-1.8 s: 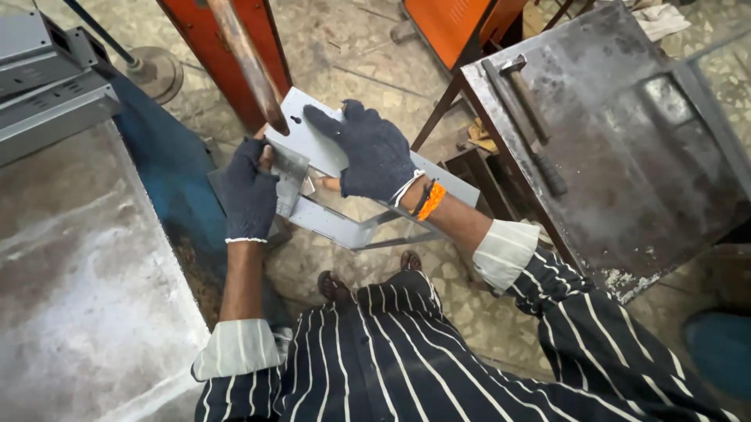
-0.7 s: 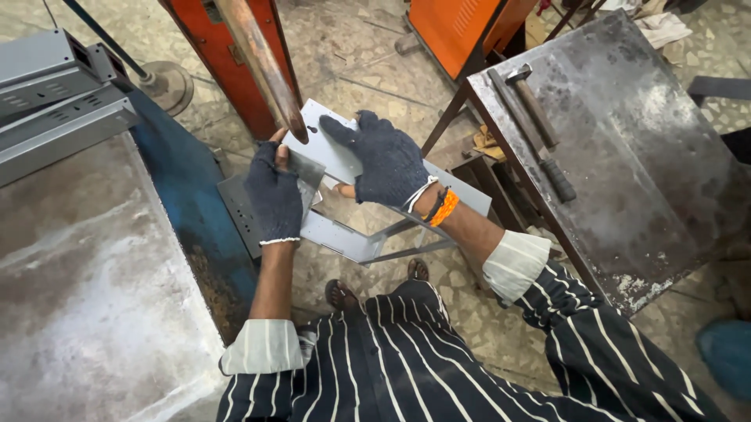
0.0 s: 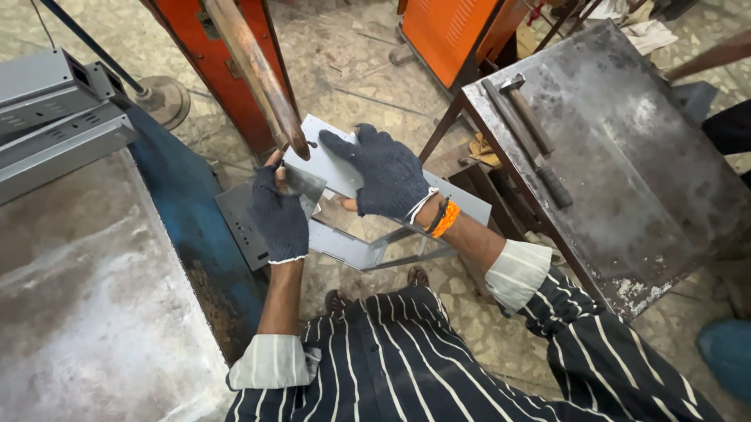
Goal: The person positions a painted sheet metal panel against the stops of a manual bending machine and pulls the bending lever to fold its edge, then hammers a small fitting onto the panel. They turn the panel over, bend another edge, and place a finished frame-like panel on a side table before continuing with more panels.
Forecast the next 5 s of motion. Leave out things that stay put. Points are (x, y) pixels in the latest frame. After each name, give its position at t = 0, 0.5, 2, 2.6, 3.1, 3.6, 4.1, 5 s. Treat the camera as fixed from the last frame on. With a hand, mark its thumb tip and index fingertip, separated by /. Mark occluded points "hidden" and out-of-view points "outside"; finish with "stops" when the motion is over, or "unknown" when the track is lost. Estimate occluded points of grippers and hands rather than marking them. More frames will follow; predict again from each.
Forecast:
gray sheet metal frame: (366, 211) (365, 209) (366, 207) (370, 210) (374, 209) (379, 210) (386, 211) (386, 208)
left hand: (280, 167)/(280, 153) (278, 178)/(279, 159) (298, 164)/(268, 148) (312, 192)/(289, 157) (319, 178)/(286, 158) (312, 178)/(288, 163) (314, 180)/(295, 164) (323, 185)/(297, 162)

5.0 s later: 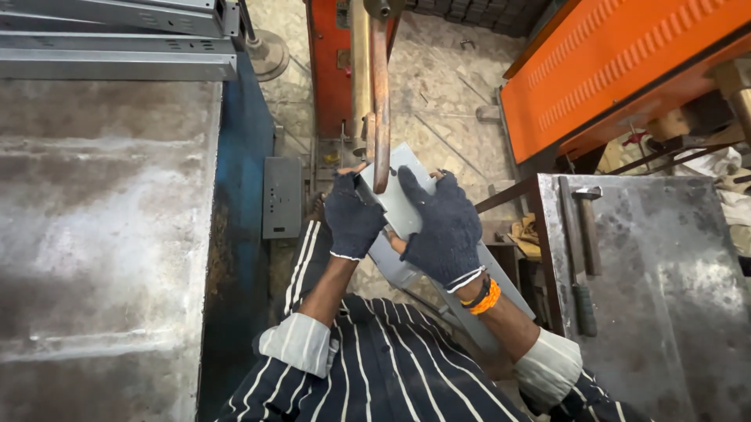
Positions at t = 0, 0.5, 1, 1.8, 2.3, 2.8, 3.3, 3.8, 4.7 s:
gray sheet metal frame: (425, 246) (422, 245) (422, 243) (419, 244) (421, 238) (453, 216) (458, 217) (456, 221) (435, 242)
left hand: (377, 197)/(365, 167) (378, 197)/(364, 168) (376, 194)/(366, 175) (372, 187)/(360, 163) (387, 200)/(358, 160) (409, 210)/(366, 183) (406, 217)/(365, 188) (407, 217)/(355, 172) (396, 210)/(351, 156)
right hand: (391, 236)/(404, 170) (387, 230)/(402, 168) (392, 232)/(402, 169) (387, 230)/(401, 165) (389, 227)/(395, 164) (407, 224)/(399, 170) (421, 229)/(402, 170) (413, 227)/(405, 174) (401, 232)/(406, 175)

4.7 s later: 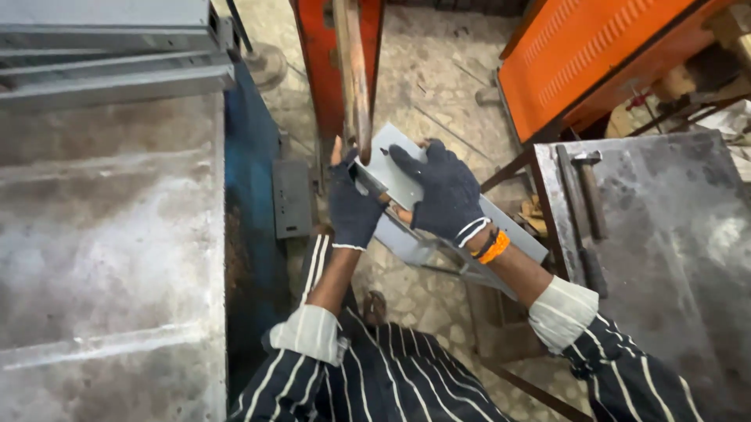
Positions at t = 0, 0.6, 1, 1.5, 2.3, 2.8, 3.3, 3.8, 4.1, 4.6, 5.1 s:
gray sheet metal frame: (428, 217) (443, 212) (438, 217) (428, 234) (428, 265) (419, 292) (398, 297) (414, 317) (429, 294) (342, 249) (359, 251)
small flat metal strip: hidden hidden hidden hidden (344, 213) (313, 203) (299, 194) (326, 213) (361, 215) (426, 209) (416, 220)
left hand: (389, 190)/(340, 140) (395, 202)/(361, 154) (394, 197)/(355, 145) (398, 191)/(361, 137) (357, 225)/(350, 194) (304, 218)/(309, 230) (291, 215)/(301, 224) (309, 225)/(311, 236) (343, 229)/(347, 236) (404, 234)/(397, 238) (391, 244)/(397, 229)
right hand: (393, 209)/(392, 151) (399, 207)/(400, 153) (401, 213)/(401, 151) (399, 221)/(404, 155) (378, 253)/(408, 186) (385, 292)/(415, 215) (406, 345)/(460, 266) (433, 394)/(509, 320) (519, 378)/(585, 299) (450, 300)/(476, 257) (416, 286)/(429, 272)

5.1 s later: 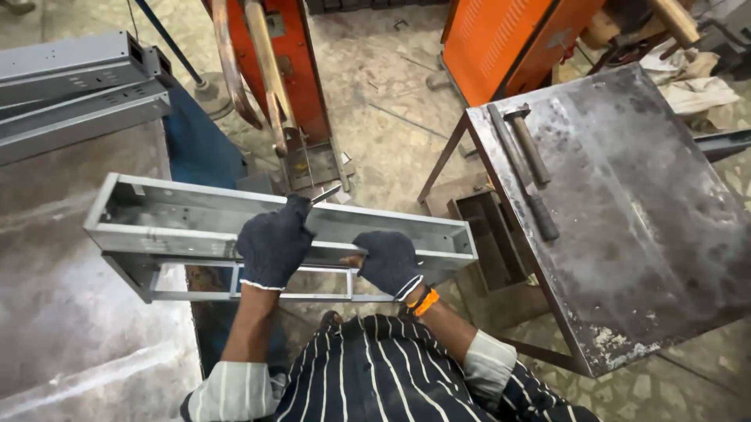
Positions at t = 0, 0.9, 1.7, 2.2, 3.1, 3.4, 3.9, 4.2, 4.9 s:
gray sheet metal frame: (276, 234) (318, 242) (297, 287) (250, 294) (231, 204) (234, 204) (239, 215) (238, 220) (246, 214)
small flat metal strip: (325, 195) hidden (260, 216) (229, 208) (209, 115) (207, 124) (219, 146) (244, 184) (263, 188)
left hand: (306, 222)/(306, 206) (269, 219)/(261, 199) (245, 231)/(258, 246) (212, 221)/(230, 238) (192, 125)/(205, 141) (191, 135)/(207, 148) (198, 154)/(213, 172) (231, 192)/(231, 198) (243, 191)/(238, 197)
right hand: (340, 258)/(354, 243) (324, 255)/(338, 241) (362, 266)/(356, 248) (308, 228)/(298, 204) (261, 172)/(276, 110) (265, 169)/(278, 110) (302, 156)/(302, 124) (311, 146)/(312, 145) (438, 122)/(444, 118)

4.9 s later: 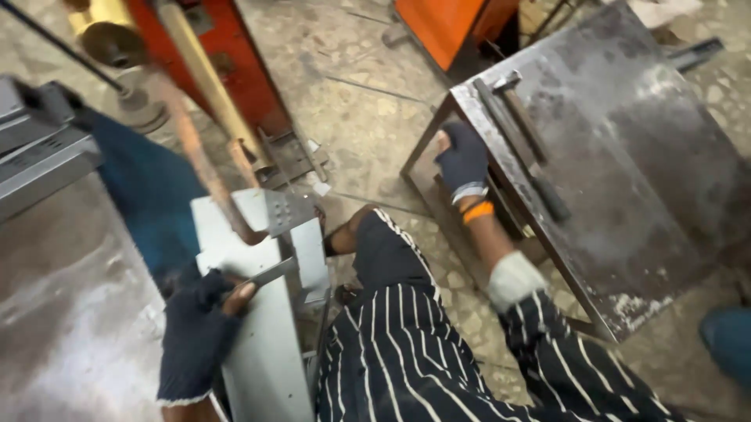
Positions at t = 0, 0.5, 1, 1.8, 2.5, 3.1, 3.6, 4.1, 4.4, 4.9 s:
gray sheet metal frame: (261, 314) (276, 279) (276, 282) (281, 316) (284, 313) (283, 309) (283, 307) (280, 304) stops
small flat metal strip: (270, 275) (274, 263) (281, 263) (274, 275) (283, 261) (281, 253) (280, 251) stops
hammer with wooden handle: (522, 115) (516, 90) (519, 96) (337, 255) (331, 252) (318, 254) (335, 239) (342, 231) (335, 228) (324, 211)
left hand: (250, 290)/(245, 295) (251, 274)/(240, 280) (257, 274)/(250, 283) (254, 287)/(234, 310) (263, 271)/(256, 290) (262, 265)/(258, 284) (261, 262)/(261, 280) stops
right hand: (440, 134)/(444, 127) (519, 114)/(533, 105) (523, 111)/(533, 108) (331, 226)/(321, 239) (330, 223)/(321, 226) (326, 221)/(315, 221) (334, 213)/(328, 216) (341, 211)/(332, 217) (331, 215)/(325, 213) (314, 192)/(311, 208)

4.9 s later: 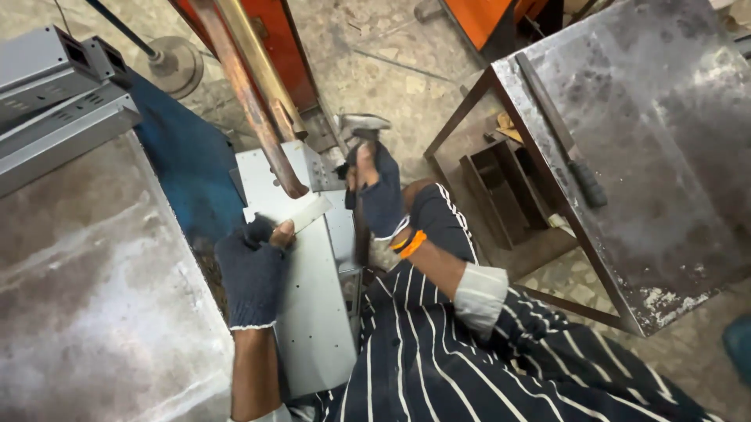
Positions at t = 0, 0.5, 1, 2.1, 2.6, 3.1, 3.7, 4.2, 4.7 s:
gray sheet metal frame: (305, 272) (305, 268) (306, 260) (302, 266) (296, 265) (294, 269) (282, 259) (276, 267) (283, 269)
small flat metal strip: (307, 215) (310, 211) (314, 214) (328, 227) (321, 143) (311, 142) (312, 145) hidden hidden
hammer with wooden handle: (363, 178) (364, 193) (428, 174) (552, 99) stops
left hand: (290, 225)/(287, 245) (291, 221)/(284, 246) (289, 225)/(282, 245) (302, 243)/(292, 230) (294, 225)/(247, 191) (294, 225)/(251, 194) (260, 191)/(251, 176) (254, 200)/(246, 182) (264, 205)/(252, 195)
right hand: (349, 160)/(343, 176) (360, 176)/(356, 171) (417, 155)/(420, 149) (330, 237)/(325, 227) (326, 145)/(314, 135) (322, 146)/(308, 127) (320, 156)/(293, 135) (321, 165)/(306, 141) (321, 163)/(309, 146)

